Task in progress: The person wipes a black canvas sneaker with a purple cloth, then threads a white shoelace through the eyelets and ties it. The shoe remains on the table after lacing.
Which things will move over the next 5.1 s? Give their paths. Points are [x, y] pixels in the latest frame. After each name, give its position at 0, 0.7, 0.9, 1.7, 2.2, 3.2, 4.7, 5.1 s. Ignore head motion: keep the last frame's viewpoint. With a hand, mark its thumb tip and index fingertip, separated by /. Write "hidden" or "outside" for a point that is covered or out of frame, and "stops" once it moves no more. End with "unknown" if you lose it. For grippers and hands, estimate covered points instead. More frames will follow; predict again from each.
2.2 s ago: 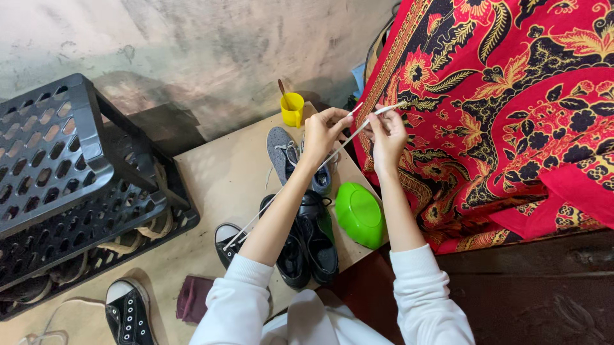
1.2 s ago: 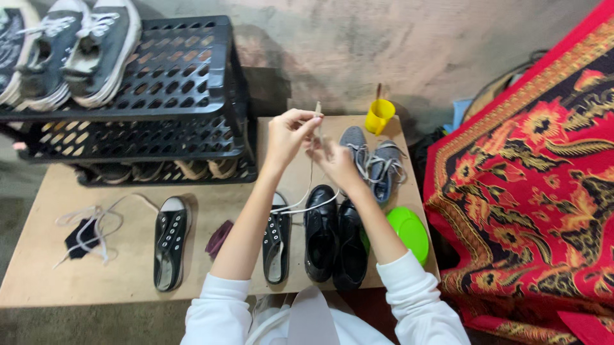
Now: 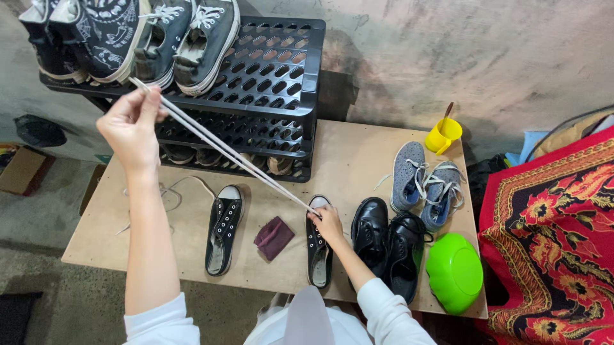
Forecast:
white shoelace: [230, 153] [290, 212] [297, 213] [318, 218] [317, 219] [323, 218] [341, 224] [329, 222]
black canvas sneaker: [319, 243] [319, 244] [319, 244] [303, 242] [303, 243] [300, 240] [303, 244] [305, 247]
left hand: [156, 90]/[155, 88] [201, 145]/[202, 140] [242, 164]/[244, 162] [305, 223]/[304, 220] [305, 224]/[304, 222] [303, 226]/[301, 223] [308, 240]/[296, 233] [294, 237]/[291, 235]
right hand: [309, 216]/[313, 213] [397, 163]/[398, 165] [357, 201]/[363, 201] [318, 234]/[318, 234] [319, 234]/[319, 234] [345, 219]/[346, 219] [389, 227]/[394, 221] [329, 230]/[331, 221]

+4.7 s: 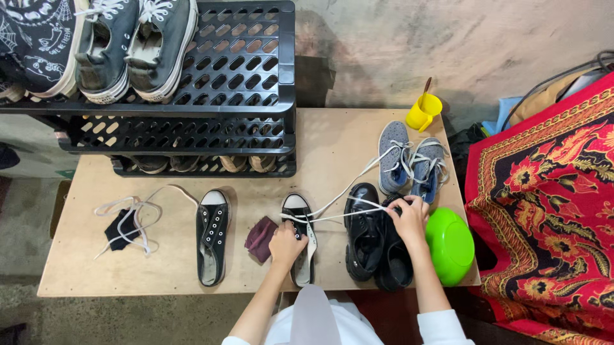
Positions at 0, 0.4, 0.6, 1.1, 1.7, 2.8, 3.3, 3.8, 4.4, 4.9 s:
white shoelace: [336, 215] [324, 214] [321, 215] [330, 218] [318, 216] [319, 215] [323, 207] [354, 195] [384, 196] [386, 194]
left hand: [305, 235]/[292, 229] [291, 233]/[286, 231] [289, 236]/[286, 233] [290, 236]/[286, 233] [311, 228]/[306, 226] [309, 230]/[303, 230] [310, 237]/[300, 225] [346, 203]/[346, 202] [387, 200]/[384, 198] [356, 200]/[354, 199]
right hand: [384, 212]/[389, 206] [325, 223]/[325, 213] [317, 227]/[320, 222] [341, 224]/[344, 216] [313, 225]/[316, 222] [313, 225]/[314, 225] [325, 199]/[321, 198] [374, 180]/[369, 177] [404, 186]/[398, 181] [465, 182]/[462, 177]

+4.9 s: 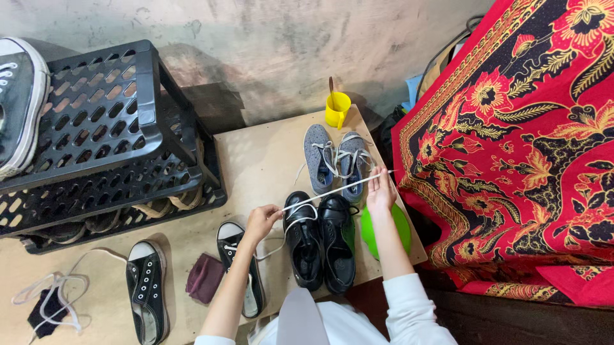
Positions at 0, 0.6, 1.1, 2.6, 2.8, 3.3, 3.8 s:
white shoelace: [312, 199] [291, 213] [259, 233] [264, 229] stops
left hand: [282, 213]/[282, 211] [242, 254]/[221, 240] [243, 265]/[218, 244] [226, 266]/[225, 254] [221, 259]/[228, 254] [218, 260]/[228, 255] [221, 251]/[222, 247]
right hand: [385, 171]/[382, 166] [346, 165]/[341, 160] [242, 228]/[240, 225] [235, 245]/[237, 242] [235, 250]/[237, 247] [227, 251]/[229, 248] [226, 252]/[226, 247]

